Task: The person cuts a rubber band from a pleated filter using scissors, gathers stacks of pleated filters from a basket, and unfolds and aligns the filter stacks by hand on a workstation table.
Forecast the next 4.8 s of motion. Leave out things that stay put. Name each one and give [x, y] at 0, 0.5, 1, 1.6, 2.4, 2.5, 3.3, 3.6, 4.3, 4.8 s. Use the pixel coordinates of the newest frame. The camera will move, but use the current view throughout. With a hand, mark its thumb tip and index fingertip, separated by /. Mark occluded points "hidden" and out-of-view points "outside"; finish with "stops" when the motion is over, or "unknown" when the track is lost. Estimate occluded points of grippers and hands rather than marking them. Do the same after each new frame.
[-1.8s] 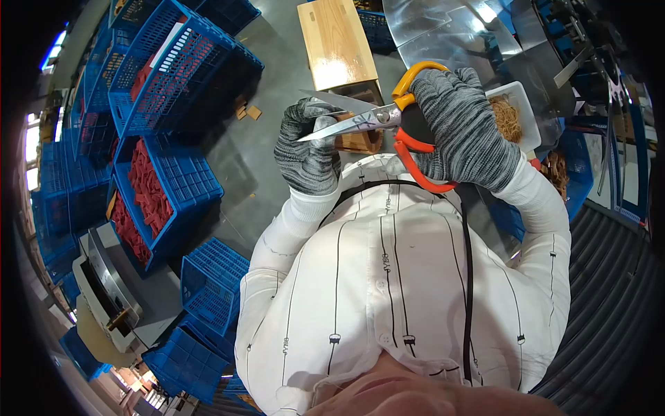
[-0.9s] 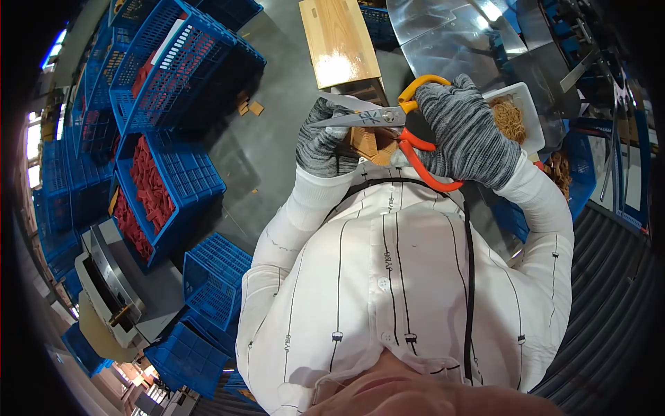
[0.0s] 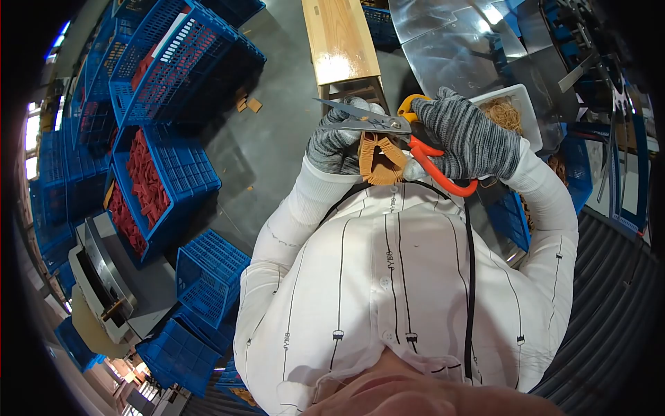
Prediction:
scissors with red and yellow handles: [405, 129] [403, 133] [419, 100] [419, 106] [409, 90] [408, 89] [454, 48] stops
orange pleated filter with metal clip: [381, 159] [374, 171] [374, 157] [353, 130] [348, 128] [348, 119] [335, 125] [355, 114] [364, 107] [362, 117]
left hand: [353, 132]/[361, 109] [338, 129]/[363, 115] [340, 117]/[360, 110] [322, 110]/[336, 102] [322, 103]/[329, 96] [320, 101]/[324, 94] [325, 104]/[311, 102] [339, 90]/[335, 88] [364, 105]/[354, 90] [374, 118]/[356, 100]
right hand: [419, 155]/[417, 116] [423, 149]/[409, 113] [409, 127]/[412, 116] [404, 129]/[410, 101] [389, 106]/[408, 120] [394, 100]/[406, 116] [418, 53]/[419, 50] [372, 90]/[367, 90] [388, 87]/[376, 87] [385, 96]/[381, 91]

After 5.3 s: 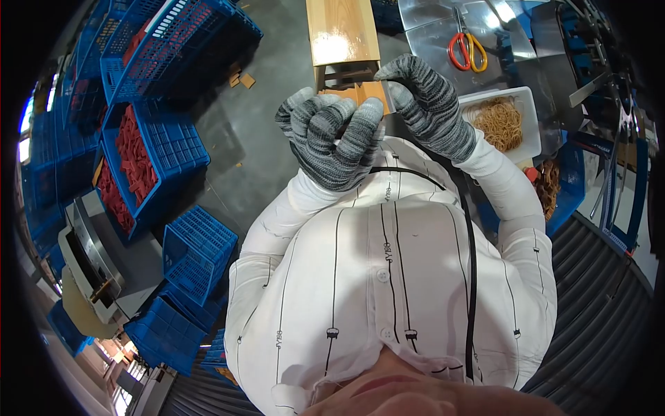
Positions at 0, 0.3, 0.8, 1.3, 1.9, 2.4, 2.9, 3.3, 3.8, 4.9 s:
scissors with red and yellow handles: [464, 44] [464, 44] [464, 44] [464, 44] [464, 44] [462, 35] [412, 54] [382, 93] [387, 99] [410, 38]
orange pleated filter with metal clip: [359, 98] [360, 95] [374, 92] [371, 126] [374, 129] [338, 122] [343, 112] [355, 122] [354, 134] [269, 155]
left hand: [376, 127]/[375, 108] [379, 123]/[377, 110] [372, 123]/[346, 71] [371, 114]/[368, 100] [373, 107]/[371, 102] [312, 100]/[324, 91] [298, 100]/[318, 92] [314, 97]/[336, 78] [329, 105]/[339, 100] [226, 150]/[260, 133]
right hand: [389, 87]/[381, 78] [408, 81]/[388, 94] [404, 104]/[399, 101] [394, 124]/[388, 100] [400, 97]/[389, 85] [457, 46]/[463, 42] [405, 72]/[403, 57] [385, 142]/[388, 64] [386, 131]/[390, 81] [394, 45]/[406, 42]

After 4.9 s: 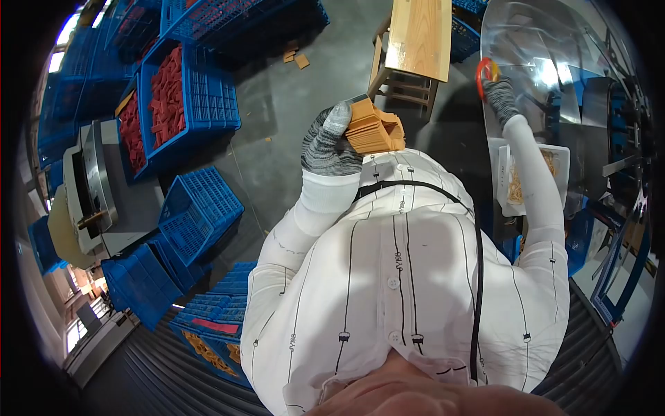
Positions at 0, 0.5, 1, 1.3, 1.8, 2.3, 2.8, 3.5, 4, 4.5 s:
scissors with red and yellow handles: [487, 73] [538, 99] stops
orange pleated filter with metal clip: [373, 128] [420, 97] [505, 142] [495, 241] hidden hidden hidden hidden hidden hidden
wooden stool: [418, 44] [418, 44] [418, 44] [418, 44] [418, 44] [418, 44] [418, 44] [418, 44] [421, 33] [395, 32]
left hand: [335, 105]/[366, 105] [402, 67]/[415, 80] [510, 90]/[505, 100] [541, 174]/[545, 164] [582, 321]/[593, 328] [514, 270]/[534, 269] [286, 83]/[291, 69] outside outside outside
right hand: [474, 74]/[483, 75] [433, 121]/[426, 88] [515, 153]/[508, 129] [504, 240]/[495, 227] [523, 257]/[522, 248] [480, 266]/[476, 263] [448, 205]/[446, 208] [413, 81]/[409, 91] [414, 22]/[409, 26] [381, 27]/[374, 30]

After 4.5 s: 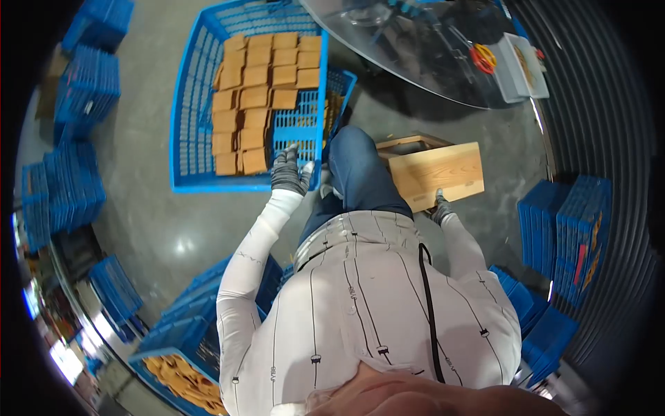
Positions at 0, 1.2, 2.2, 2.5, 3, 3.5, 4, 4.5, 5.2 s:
scissors with red and yellow handles: [478, 53] [480, 51] [489, 40] stops
wooden stool: [434, 176] [486, 144] stops
stack of orange pleated filter paper: [253, 160] [253, 160] [253, 160] [253, 160] [252, 166] [245, 161] [337, 40] [448, 42] [450, 59]
left hand: [310, 164]/[292, 145] [319, 127]/[306, 119] [321, 123]/[317, 120] [289, 123]/[292, 131] [271, 168]/[270, 169] [257, 162]/[254, 167] [350, 39]/[314, 27] [437, 28]/[430, 27] [445, 40]/[445, 43]
right hand: [436, 188]/[431, 193] [484, 48]/[484, 50] [477, 46]/[480, 46] [444, 64]/[443, 60] [444, 56]/[443, 62] [444, 59]/[443, 64] [404, 24]/[382, 23] [474, 37]/[475, 23] [461, 52]/[451, 52]

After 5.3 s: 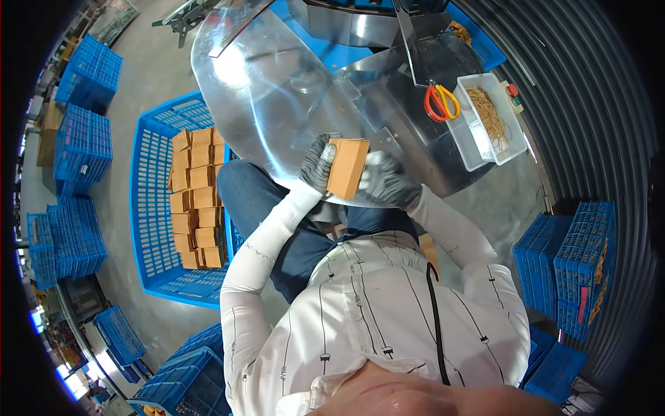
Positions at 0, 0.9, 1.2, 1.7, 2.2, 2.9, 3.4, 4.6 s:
stack of orange pleated filter paper: [347, 167] [327, 142] [335, 147] [339, 141] [318, 157] [328, 174] [330, 121] [308, 113]
left hand: [329, 145]/[338, 140] [311, 133]/[304, 125] [319, 136]/[311, 127] [322, 137]/[309, 128] [293, 149]/[306, 144] [303, 150]/[315, 153] [311, 111]/[298, 105] [224, 256]/[226, 264]
right hand: [366, 157]/[355, 158] [449, 135]/[450, 135] [456, 130]/[455, 133] [378, 151]/[380, 136] [323, 155]/[326, 147] [331, 139]/[332, 150] [336, 94]/[349, 91] [323, 137]/[327, 124]

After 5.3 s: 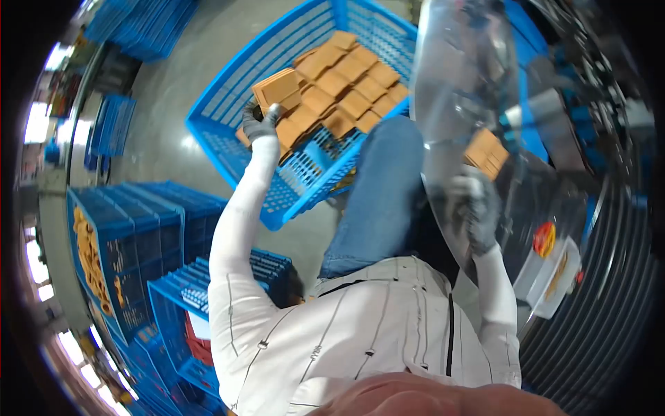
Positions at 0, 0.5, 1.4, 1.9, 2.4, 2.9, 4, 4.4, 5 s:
stack of orange pleated filter paper: [277, 92] [500, 227] [494, 254] [484, 219] [484, 217] [503, 230] [491, 233] [496, 218] [481, 203]
left hand: [276, 105]/[261, 98] [498, 195]/[496, 185] [508, 222]/[510, 231] [487, 200]/[488, 187] [485, 207]/[491, 187] [502, 222]/[508, 208] [502, 217]/[498, 212] [502, 181]/[499, 192] [489, 130]/[480, 112]
right hand: [470, 186]/[465, 172] [514, 238]/[506, 214] [518, 260]/[509, 255] [567, 282]/[566, 284] [490, 221]/[493, 217] [509, 238]/[519, 231] [511, 225]/[501, 218] [538, 208]/[524, 206] [490, 208]/[502, 207]

